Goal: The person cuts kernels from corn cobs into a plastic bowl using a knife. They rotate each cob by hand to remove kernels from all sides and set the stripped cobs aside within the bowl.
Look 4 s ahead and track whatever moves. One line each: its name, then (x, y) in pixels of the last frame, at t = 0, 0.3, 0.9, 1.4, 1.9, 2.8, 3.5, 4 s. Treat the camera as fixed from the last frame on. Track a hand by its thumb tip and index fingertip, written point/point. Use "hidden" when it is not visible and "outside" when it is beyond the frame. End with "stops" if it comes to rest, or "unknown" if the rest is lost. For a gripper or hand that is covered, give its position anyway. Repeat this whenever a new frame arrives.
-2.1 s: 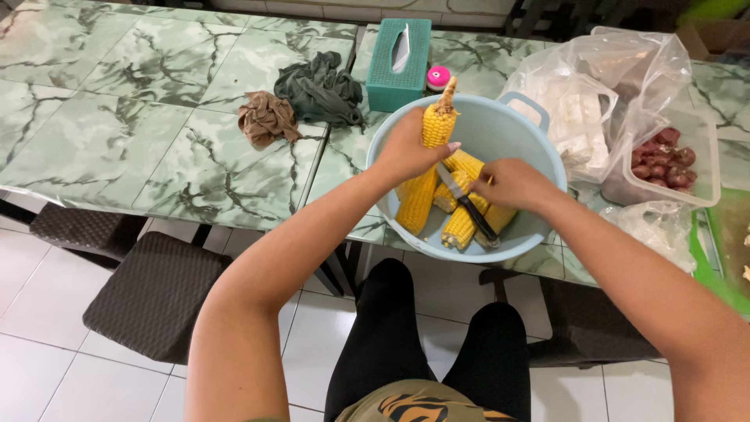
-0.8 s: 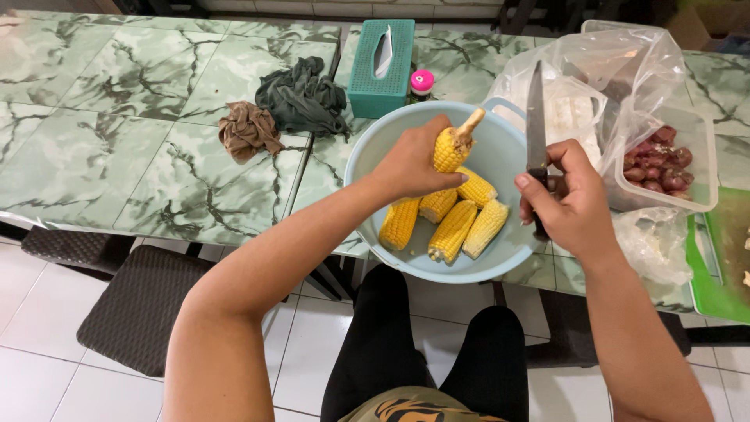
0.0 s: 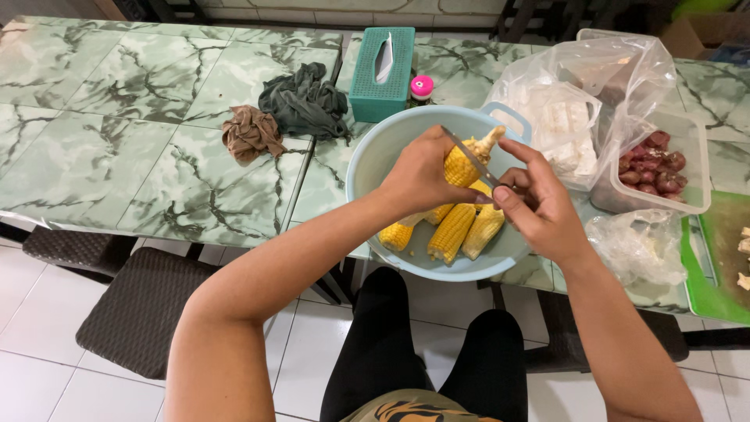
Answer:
long yellow corn cob with pale tip: (455, 172) (455, 176) (450, 178) (456, 168) (462, 169) (440, 164) (436, 166) (440, 179)
black-handled kitchen knife: (486, 173) (481, 188) (481, 194) (485, 182) (477, 163) (451, 149) (448, 156) (452, 159)
left hand: (479, 202)/(469, 163) (472, 203)/(463, 163) (462, 197)/(464, 161) (470, 187)/(472, 149) (476, 186)/(473, 154) (444, 181)/(457, 157) (441, 182)/(449, 162) (448, 187)/(443, 154)
right hand: (499, 192)/(502, 148) (495, 206)/(492, 161) (493, 212)/(489, 171) (496, 195)/(493, 146) (488, 179)/(490, 141) (452, 156)/(481, 121) (448, 170)/(470, 139) (452, 164)/(466, 146)

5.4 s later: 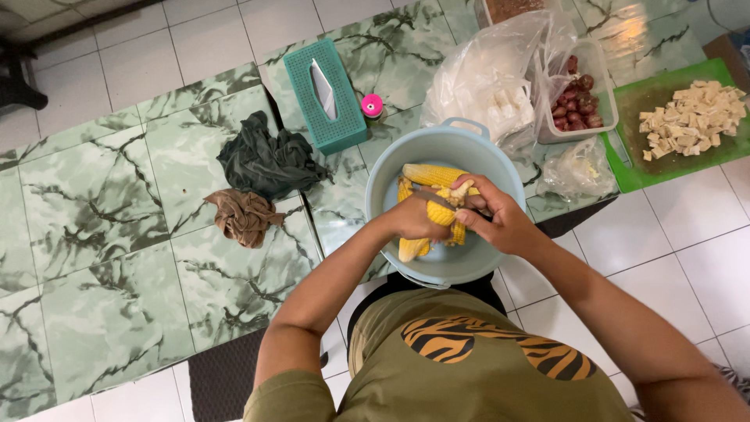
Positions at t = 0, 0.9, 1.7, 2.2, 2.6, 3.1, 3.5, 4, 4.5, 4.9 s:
long yellow corn cob with pale tip: (431, 220) (435, 199) (428, 207) (421, 229) (424, 225) (428, 227) (433, 216) (436, 205) (435, 197) (424, 217)
black-handled kitchen knife: (452, 207) (446, 187) (457, 198) (454, 219) (453, 215) (448, 207) (443, 193) (450, 201) (456, 198) (449, 205)
left hand: (448, 236)/(452, 224) (446, 208)/(434, 180) (441, 221)/(448, 205) (431, 246)/(438, 239) (436, 247)/(440, 236) (445, 240)/(448, 230) (448, 225)/(445, 212) (445, 217)/(429, 192) (443, 212)/(430, 186) (438, 231)/(446, 219)
right hand: (459, 217)/(452, 189) (452, 197)/(448, 181) (467, 212)/(471, 161) (465, 229)/(456, 184) (466, 226)/(460, 184) (456, 215)/(458, 191) (453, 204)/(455, 183) (450, 197)/(453, 182) (460, 200)/(462, 176) (459, 217)/(466, 165)

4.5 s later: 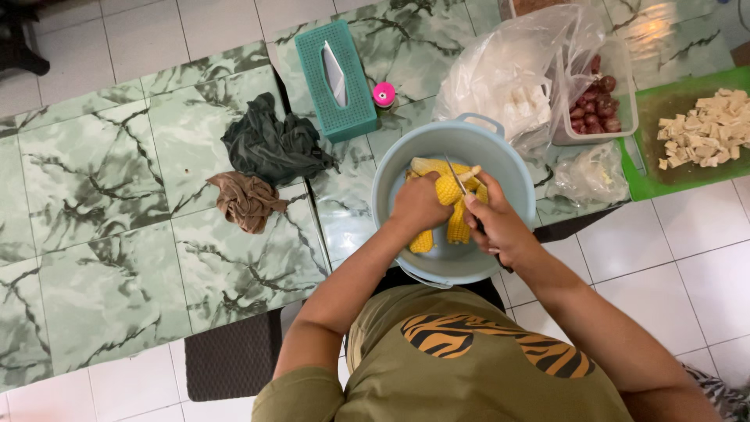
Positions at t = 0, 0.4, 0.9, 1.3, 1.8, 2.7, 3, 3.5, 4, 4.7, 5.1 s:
long yellow corn cob with pale tip: (443, 192) (431, 213) (433, 221) (439, 217) (442, 214) (435, 213) (450, 212) (445, 198) (440, 187) (433, 203) (434, 210)
black-handled kitchen knife: (466, 197) (459, 204) (459, 209) (460, 198) (461, 193) (480, 198) (480, 198) (480, 198) (480, 198) (475, 180) (470, 191)
left hand: (450, 208)/(438, 181) (444, 228)/(453, 216) (448, 238)/(459, 222) (457, 227)/(459, 216) (457, 224)/(453, 217) (451, 228)/(452, 216) (461, 236)/(471, 220) (454, 214)/(464, 184) (447, 206)/(444, 169) (458, 201)/(453, 175) (459, 205)/(451, 187)
right hand: (469, 199)/(473, 173) (467, 216)/(479, 163) (466, 217)/(468, 193) (464, 208)/(468, 184) (466, 203)/(464, 176) (488, 182)/(487, 193) (479, 186)/(482, 207) (492, 196)/(489, 217) (490, 181)/(494, 181) (462, 210)/(469, 184) (471, 209)/(473, 194)

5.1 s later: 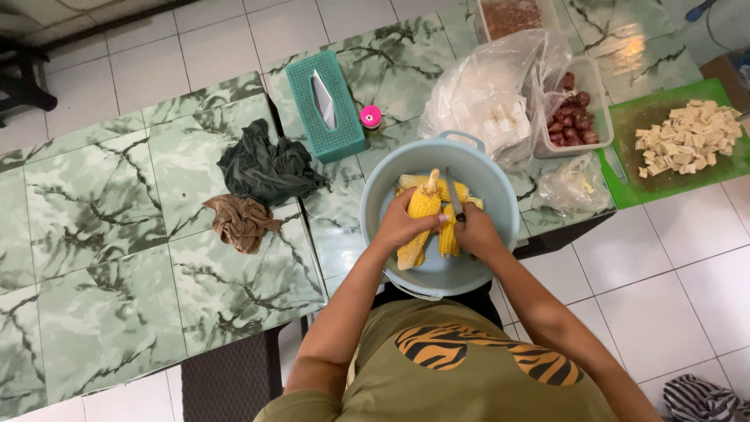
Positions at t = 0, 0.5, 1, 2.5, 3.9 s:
long yellow corn cob with pale tip: (420, 223) (423, 225) (433, 226) (434, 217) (432, 240)
black-handled kitchen knife: (456, 204) (486, 210) (462, 227) (444, 201) (448, 221)
left hand: (443, 217)/(435, 200) (450, 229)/(451, 208) (453, 241)/(458, 213) (448, 231)/(436, 205) (451, 250)/(456, 235)
right hand: (460, 221)/(461, 207) (480, 215)/(479, 206) (472, 235)/(480, 181) (449, 214)/(455, 187) (456, 233)/(459, 208)

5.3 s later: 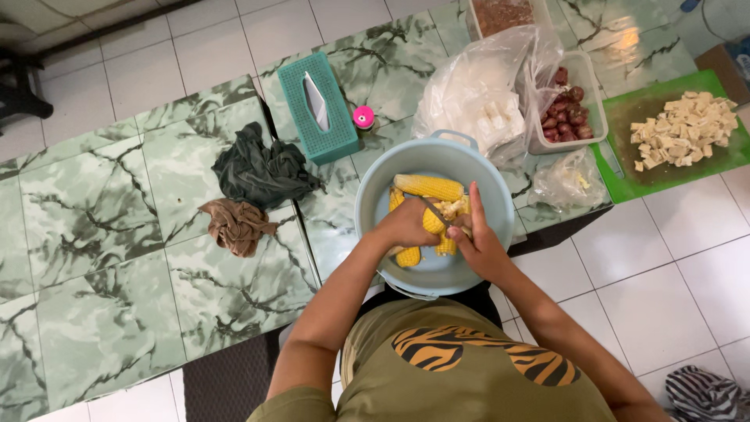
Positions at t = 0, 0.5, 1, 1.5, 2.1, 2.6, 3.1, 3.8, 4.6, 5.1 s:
long yellow corn cob with pale tip: (427, 225) (431, 230) (432, 220) (426, 209) (439, 225) (440, 227) (441, 220) (439, 212) (566, 181) (557, 185)
black-handled kitchen knife: (444, 220) (446, 223) (439, 205) (459, 220) (443, 214) stops
pale corn stalk piece: hidden hidden hidden hidden hidden hidden (458, 207) (472, 193) (595, 175) (579, 176)
left hand: (437, 241)/(445, 213) (443, 245)/(447, 222) (448, 230)/(434, 209) (440, 221)/(421, 198) (446, 245)/(445, 215) (445, 245)/(445, 220) (448, 236)/(445, 212) (457, 221)/(448, 200) (592, 189)/(583, 173) (579, 193)/(572, 173)
right hand: (455, 231)/(477, 187) (454, 233)/(460, 205) (447, 215)/(449, 197) (458, 216)/(461, 201) (450, 199)/(456, 223) (456, 205)/(460, 224) (458, 193)/(462, 209) (475, 179)/(477, 207) (606, 168)/(599, 182) (579, 175)/(581, 173)

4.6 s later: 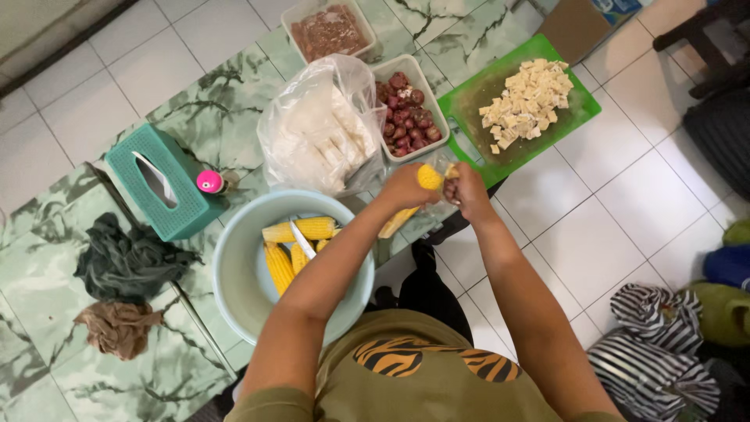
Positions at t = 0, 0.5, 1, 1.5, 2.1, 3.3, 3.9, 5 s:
long yellow corn cob with pale tip: (414, 196) (409, 199) (413, 194) (415, 198) (256, 312) (226, 291) (304, 244) (304, 244)
black-handled kitchen knife: (304, 241) (304, 241) (304, 241) (304, 241) (304, 241) (326, 253) (339, 236) (327, 226)
deep yellow tapered corn cob: (280, 268) (280, 268) (280, 268) (280, 268) (280, 268) (280, 268) (292, 289) (278, 271)
pale corn stalk piece: (451, 173) (435, 179) hidden hidden hidden hidden hidden hidden
small clear plastic bag of scraps: (436, 206) (436, 190) (434, 186) stops
left hand: (436, 199)/(430, 182) (428, 204)/(422, 182) (424, 211)/(407, 190) (430, 207)/(409, 173) (269, 270)/(253, 273) (250, 262)/(226, 263) (271, 240)/(260, 235) (290, 271)/(263, 255)
right hand: (458, 164)/(456, 180) (433, 179)/(439, 174) (451, 174)/(446, 172) (452, 158)/(449, 155) (311, 255)/(312, 251) (320, 262)/(319, 241) (335, 243)/(332, 228) (327, 238)/(327, 230)

